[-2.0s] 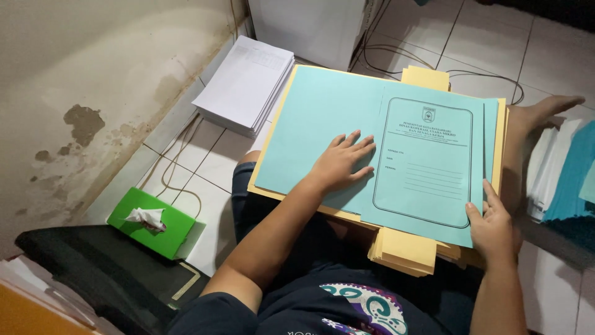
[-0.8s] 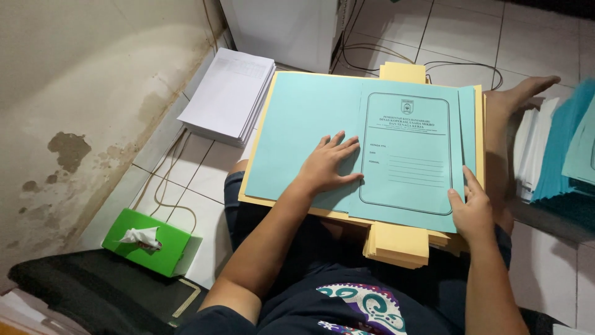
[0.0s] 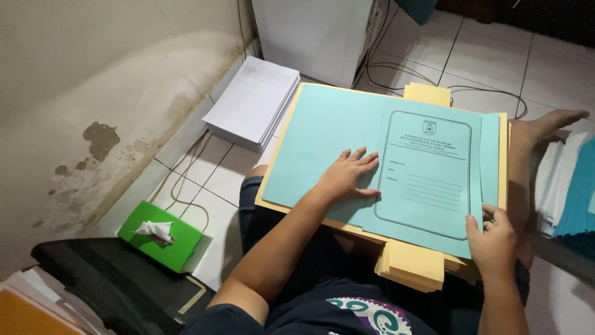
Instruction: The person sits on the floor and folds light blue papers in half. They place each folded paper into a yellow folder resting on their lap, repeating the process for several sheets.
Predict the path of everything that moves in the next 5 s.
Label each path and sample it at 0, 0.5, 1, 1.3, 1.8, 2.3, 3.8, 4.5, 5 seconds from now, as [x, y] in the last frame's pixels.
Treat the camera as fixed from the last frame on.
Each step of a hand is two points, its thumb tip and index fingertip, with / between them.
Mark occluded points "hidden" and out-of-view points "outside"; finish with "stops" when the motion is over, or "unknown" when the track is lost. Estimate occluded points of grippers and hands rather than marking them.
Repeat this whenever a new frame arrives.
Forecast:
light blue printed folder: [425, 174] [421, 172] [422, 171] [425, 158] [376, 160] stops
left hand: [379, 195]/[379, 160] [378, 194]/[377, 160] [378, 195]/[377, 160] [375, 183]/[377, 160] [346, 151]/[354, 137] [371, 140]/[366, 124] [394, 149]/[390, 126] [388, 147]/[386, 125] [392, 203]/[394, 177]
right hand: [472, 218]/[484, 207] [467, 213]/[479, 203] [473, 205]/[485, 194] [480, 192]/[464, 187] [358, 208]/[371, 175] [357, 206]/[370, 177] [457, 185]/[473, 165] [454, 164]/[474, 148] [451, 203]/[474, 184]

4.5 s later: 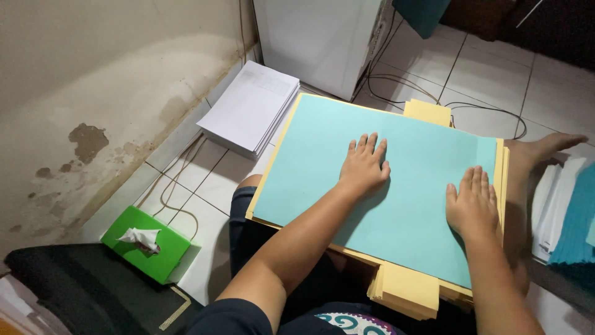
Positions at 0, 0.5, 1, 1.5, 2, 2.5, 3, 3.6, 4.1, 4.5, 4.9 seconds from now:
light blue printed folder: [374, 182] [370, 175] [360, 186] [357, 172] [350, 175] [344, 174] [325, 163] stops
left hand: [386, 164]/[384, 141] [387, 223]/[391, 195] [394, 127]/[384, 107] [392, 227]/[394, 202] [388, 198]/[381, 172] [413, 204]/[415, 184] [574, 242]/outside [567, 235]/[593, 240] outside outside outside
right hand: [452, 185]/[474, 169] [447, 226]/[472, 207] [445, 223]/[468, 206] [445, 197]/[467, 180] [447, 196]/[468, 180] [485, 261]/[495, 238] outside outside outside outside outside

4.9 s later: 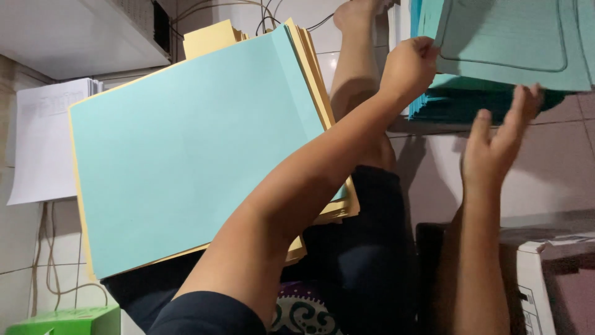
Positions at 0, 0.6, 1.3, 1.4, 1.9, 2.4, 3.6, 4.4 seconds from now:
light blue printed folder: [507, 37] [312, 67] [289, 114] [287, 116] [286, 115] [286, 117] [286, 116] [285, 109]
left hand: [431, 50]/[425, 66] [168, 196]/[174, 200] [190, 198]/[181, 167] [191, 200]/[182, 168] stops
right hand: [484, 116]/[519, 90] [319, 165]/[327, 164] [291, 165]/[299, 132] [291, 166]/[299, 134] [304, 158]/[310, 140] [299, 163]/[303, 139] [291, 178]/[292, 142] [286, 141]/[281, 131]

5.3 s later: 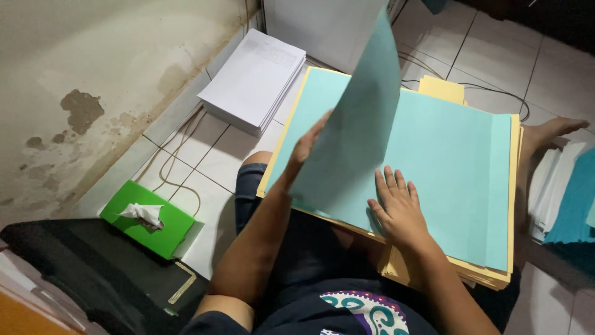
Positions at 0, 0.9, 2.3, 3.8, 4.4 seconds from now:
left hand: [329, 140]/[340, 115] [392, 148]/[394, 129] [393, 151]/[397, 131] [412, 114]/[401, 91] [392, 221]/[398, 184]
right hand: [367, 200]/[377, 173] [404, 199]/[420, 177] [466, 132]/[481, 120] [454, 177]/[478, 158] [473, 186]/[496, 177]

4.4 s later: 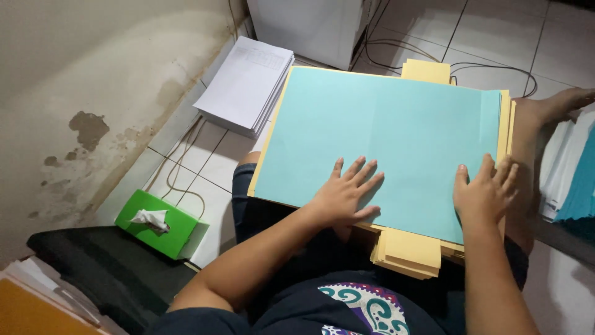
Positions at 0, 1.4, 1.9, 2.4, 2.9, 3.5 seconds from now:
left hand: [379, 209]/[383, 172] [345, 224]/[366, 203] [340, 214]/[356, 187] [343, 210]/[353, 183] [350, 221]/[352, 183] [301, 136]/[276, 130]
right hand: [463, 167]/[488, 156] [469, 162]/[508, 160] [470, 162]/[508, 160] [472, 161]/[509, 159] [471, 161]/[508, 158] [471, 171]/[516, 177]

